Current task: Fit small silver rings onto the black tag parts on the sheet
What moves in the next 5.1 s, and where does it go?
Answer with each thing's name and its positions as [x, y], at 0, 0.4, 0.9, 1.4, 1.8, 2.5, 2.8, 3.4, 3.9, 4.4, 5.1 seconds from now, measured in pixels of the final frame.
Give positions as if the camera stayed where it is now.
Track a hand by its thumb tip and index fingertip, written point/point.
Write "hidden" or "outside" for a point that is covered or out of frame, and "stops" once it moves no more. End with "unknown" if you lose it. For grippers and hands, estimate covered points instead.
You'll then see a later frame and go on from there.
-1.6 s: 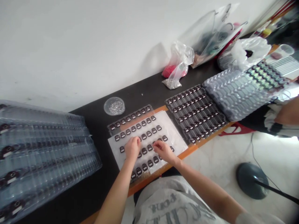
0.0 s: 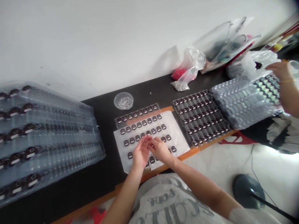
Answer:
left hand: [143, 139]/[146, 136] [144, 144]/[147, 141] [146, 145]/[149, 141] [145, 144]/[148, 141] [149, 148]/[149, 148] [149, 153]/[149, 155] stops
right hand: [150, 146]/[148, 146] [151, 150]/[149, 150] [153, 150]/[152, 150] [152, 149]/[150, 148] [152, 150]/[151, 151] [151, 153]/[150, 154] [151, 154]/[150, 155] [151, 152]/[149, 154] stops

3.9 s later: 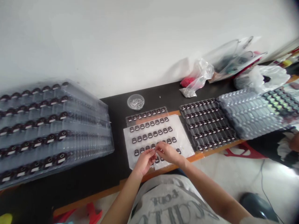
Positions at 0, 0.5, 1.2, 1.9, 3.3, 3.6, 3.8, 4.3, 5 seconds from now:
small silver ring: [156, 149] [156, 149] [155, 150] [147, 142] hidden hidden hidden hidden hidden
left hand: [156, 151]/[155, 153] [156, 151]/[156, 152] [155, 152]/[154, 153] [148, 142]/[148, 143] [145, 137]/[146, 138] [145, 136]/[145, 137] [143, 138]/[147, 138] [148, 143]/[154, 140] [157, 151]/[157, 145]
right hand: [158, 151]/[156, 152] [158, 150]/[156, 152] [157, 151]/[155, 153] [159, 148]/[157, 148] [166, 150]/[164, 150] [165, 150]/[163, 150] [162, 148]/[160, 147] [155, 147]/[153, 148] [157, 152]/[156, 153]

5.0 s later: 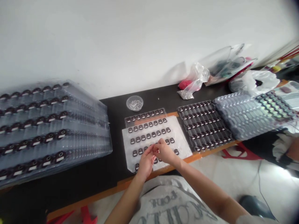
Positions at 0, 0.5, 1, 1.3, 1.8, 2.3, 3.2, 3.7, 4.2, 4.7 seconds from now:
small silver ring: hidden [153, 148] [151, 150] [151, 150] [150, 152] [150, 152] [144, 147] hidden hidden hidden
left hand: [155, 151]/[155, 145] [153, 149]/[153, 149] [152, 150]/[152, 152] [152, 151]/[152, 152] [151, 152]/[151, 153] [151, 152]/[150, 153] [145, 147]/[144, 150] [138, 140]/[139, 141] stops
right hand: [156, 152]/[155, 153] [156, 150]/[154, 151] [154, 152]/[152, 153] [154, 151]/[152, 152] [153, 152]/[151, 154] [152, 152]/[150, 153] [152, 149]/[149, 149] [157, 150]/[155, 150] stops

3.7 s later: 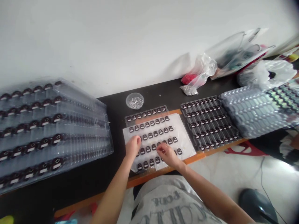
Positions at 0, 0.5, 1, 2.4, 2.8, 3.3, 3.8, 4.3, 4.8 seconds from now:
left hand: [139, 140]/[141, 140] [139, 139]/[141, 140] [140, 139]/[141, 140] [156, 147]/[156, 150] [156, 150]/[155, 153] [156, 151]/[156, 152] [155, 150]/[155, 151] [155, 151]/[155, 152] [154, 152]/[153, 154]

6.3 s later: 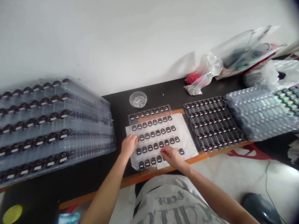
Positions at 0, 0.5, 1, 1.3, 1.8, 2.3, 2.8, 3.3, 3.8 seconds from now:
pinch of small silver rings: hidden hidden hidden hidden hidden [139, 99] [135, 98] [135, 99] [141, 120]
left hand: [136, 139]/[137, 140] [136, 139]/[137, 140] [136, 141]/[138, 140] [135, 125]/[138, 123] [141, 104]/[142, 105] [139, 100]/[140, 99] [134, 96]/[134, 96] [135, 95]/[135, 96] [141, 116]/[140, 117]

